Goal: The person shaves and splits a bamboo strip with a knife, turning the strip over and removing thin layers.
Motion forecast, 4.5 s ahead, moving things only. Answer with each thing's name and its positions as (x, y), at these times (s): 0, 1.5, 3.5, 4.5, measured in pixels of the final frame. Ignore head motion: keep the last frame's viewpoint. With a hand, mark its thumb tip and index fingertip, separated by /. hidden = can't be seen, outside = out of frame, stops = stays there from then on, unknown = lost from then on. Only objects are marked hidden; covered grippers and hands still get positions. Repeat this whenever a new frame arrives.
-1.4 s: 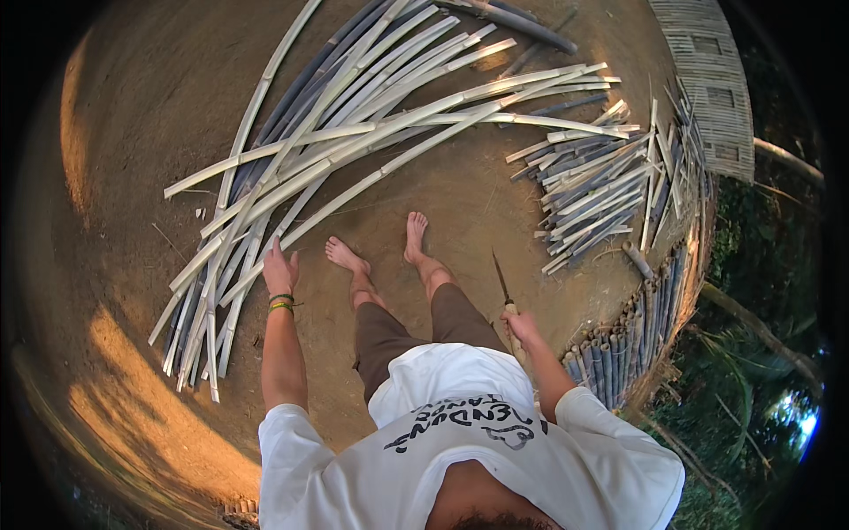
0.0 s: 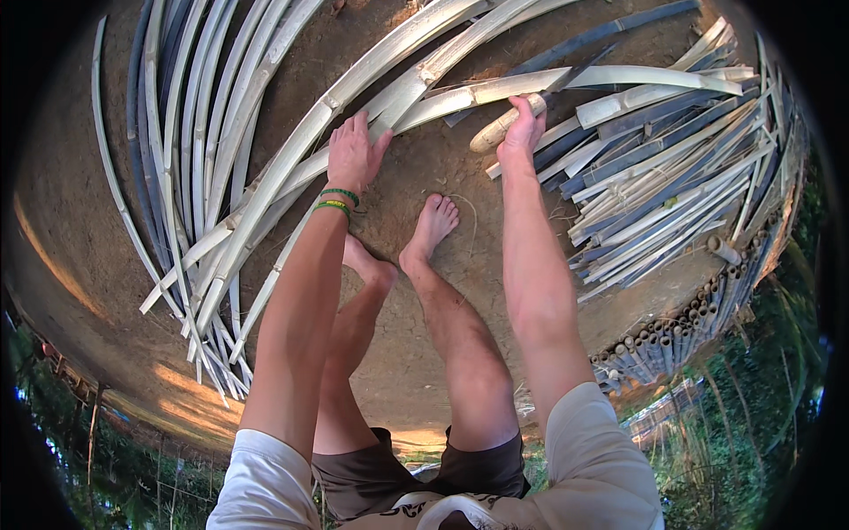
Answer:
wooden-handled cleaver knife: (544, 98) (680, 196) (652, 492) (734, 401)
long pale bamboo strip: (451, 101) (528, 180) outside hidden
long pale bamboo strip: (356, 79) (447, 115) outside hidden
dark-backed bamboo strip: (405, 93) (484, 112) outside hidden
left hand: (391, 133)/(365, 113) (392, 245)/(339, 168) unknown
right hand: (514, 95)/(527, 88) (615, 221)/(627, 174) (638, 494)/(643, 491) (722, 410)/(723, 407)

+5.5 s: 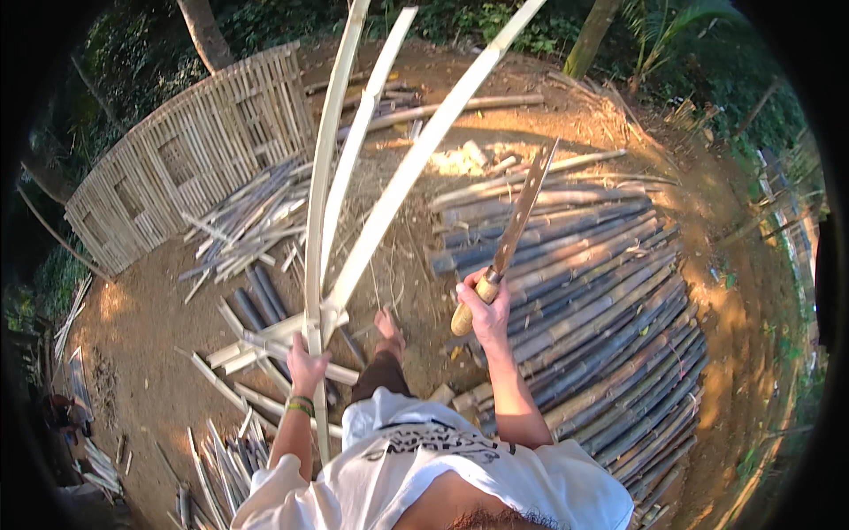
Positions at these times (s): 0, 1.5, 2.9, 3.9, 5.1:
wooden-handled cleaver knife: (508, 244) (368, 119) (394, 63) (355, 84) (353, 82)
long pale bamboo strip: (378, 223) (345, 154) (368, 82) (361, 80) (355, 75)
long pale bamboo strip: (316, 238) (283, 257) (336, 158) stops
dark-backed bamboo strip: (332, 212) (267, 195) (323, 57) stops
left hand: (323, 352)/(304, 341) (285, 216)/(265, 222) (356, 99)/(357, 122) (348, 100)/(353, 113) (329, 120)/(334, 138)
right hand: (459, 284)/(472, 278) (346, 143)/(360, 135) (417, 82)/(427, 78) (389, 84)/(387, 74) (394, 62)/(391, 57)

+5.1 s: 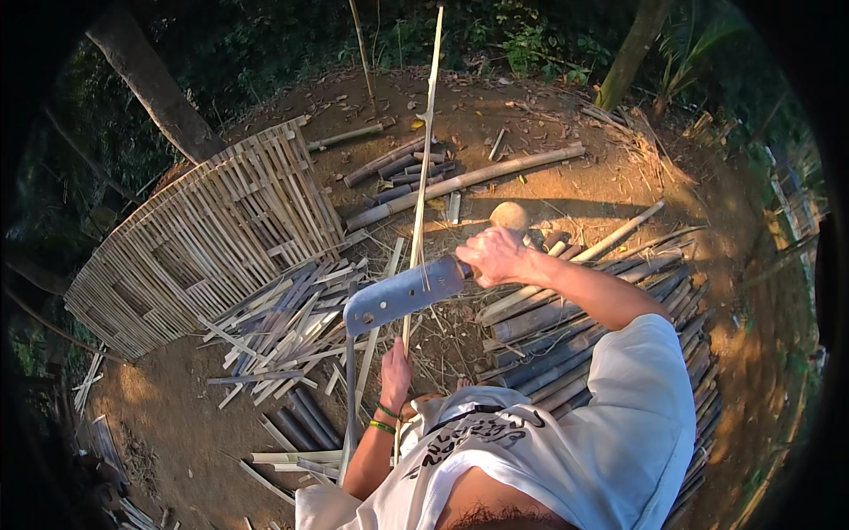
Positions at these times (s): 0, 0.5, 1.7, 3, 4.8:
wooden-handled cleaver knife: (424, 285) (481, 106) (504, 226) (466, 209) (458, 118)
long pale bamboo strip: (417, 245) (439, 245) (441, 240) (432, 236) (424, 219)
left hand: (394, 340)/(405, 366) (411, 378)/(410, 381) (417, 337)/(412, 344) (398, 333)/(393, 322) (389, 359)/(396, 374)
right hand: (484, 249)/(479, 239) (520, 138)/(519, 128) (517, 281)/(524, 280) (499, 247)/(505, 242) (507, 149)/(506, 135)

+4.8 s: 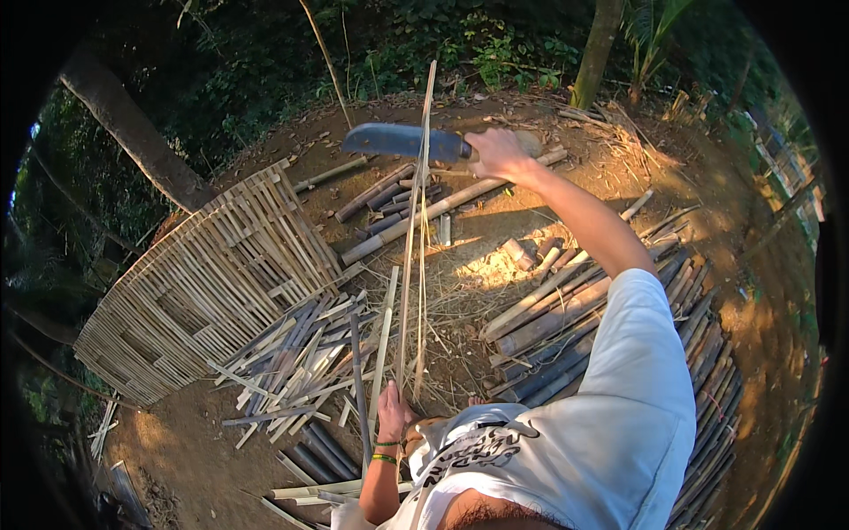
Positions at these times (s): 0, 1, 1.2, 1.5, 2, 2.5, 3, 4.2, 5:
wooden-handled cleaver knife: (427, 143) (387, 342) (402, 306) (407, 236) (418, 268) (406, 230) (436, 206) (437, 292) (429, 272)
long pale bamboo strip: (410, 245) (404, 266) (405, 273) (411, 277) (423, 299) (426, 280) (425, 274) (436, 270) (415, 305)
left hand: (391, 383)/(400, 397) (386, 360)/(403, 375) (393, 365)/(409, 381) (411, 375)/(426, 385) (416, 399)/(432, 406) (414, 385)/(429, 390) (427, 306)/(435, 323) (434, 348)/(431, 360) (413, 364)/(425, 380)
right hand: (477, 166)/(475, 153) (439, 331)/(437, 317) (455, 285)/(453, 275) (465, 259)/(468, 249) (473, 269)/(473, 255) (458, 281)/(452, 262) (495, 236)/(494, 212) (497, 288)/(491, 268) (483, 294)/(484, 272)

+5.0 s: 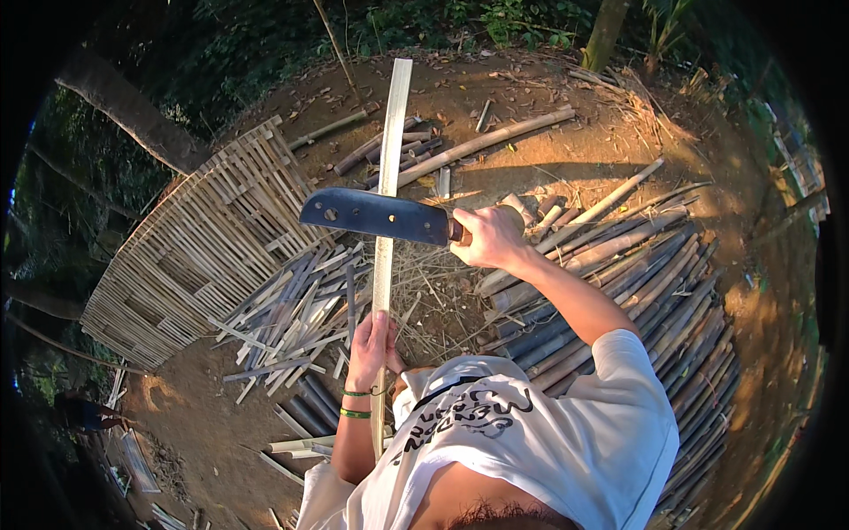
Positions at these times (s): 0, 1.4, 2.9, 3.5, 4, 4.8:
wooden-handled cleaver knife: (398, 219) (424, 90) (445, 105) (382, 85) (385, 97) (582, 88)
long pale bamboo strip: (385, 252) (406, 248) (409, 213) (374, 139) (441, 103) (589, 79)
left hand: (382, 312)/(395, 329) (390, 317)/(400, 344) (405, 268)/(396, 288) (402, 98)/(365, 99) (437, 74)/(432, 80) (587, 61)/(593, 69)
right hand: (454, 242)/(456, 219) (474, 131)/(486, 127) (437, 136)/(440, 134) (396, 111)/(382, 120) (429, 102)/(426, 110) (586, 84)/(583, 89)

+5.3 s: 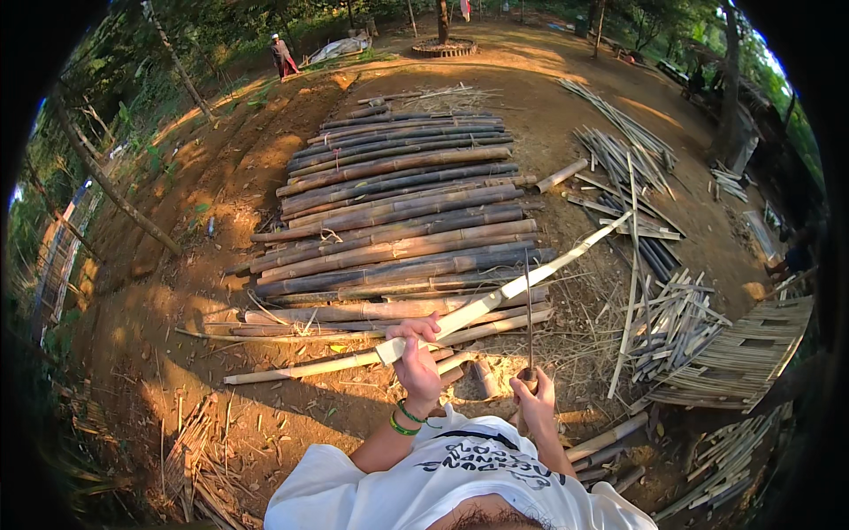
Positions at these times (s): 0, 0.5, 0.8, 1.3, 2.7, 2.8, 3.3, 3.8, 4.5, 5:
wooden-handled cleaver knife: (529, 331) (517, 331) (499, 337) (493, 343) (442, 361) (444, 359) (449, 348) (468, 354) (539, 326) (520, 312)
long pale bamboo strip: (511, 289) (520, 287) (522, 295) (527, 306) (527, 308) (532, 307) (540, 306) (553, 308) (599, 294) (561, 300)
left hand: (407, 336)/(416, 336) (399, 330)/(420, 338) (404, 335)/(426, 346) (410, 349)/(431, 362) (416, 353)/(416, 344) (419, 352)/(418, 343) (434, 352)/(436, 344) (436, 356)/(446, 344) (467, 327)/(475, 348) (446, 317)/(464, 338)
right hand: (511, 379)/(520, 378) (508, 381)/(517, 384) (500, 392)/(510, 391) (498, 404)/(509, 401) (545, 333)/(605, 223) (503, 390)/(530, 314) (477, 418)/(487, 384) (487, 410)/(500, 400) (552, 379)/(556, 376) (561, 364)/(564, 360)

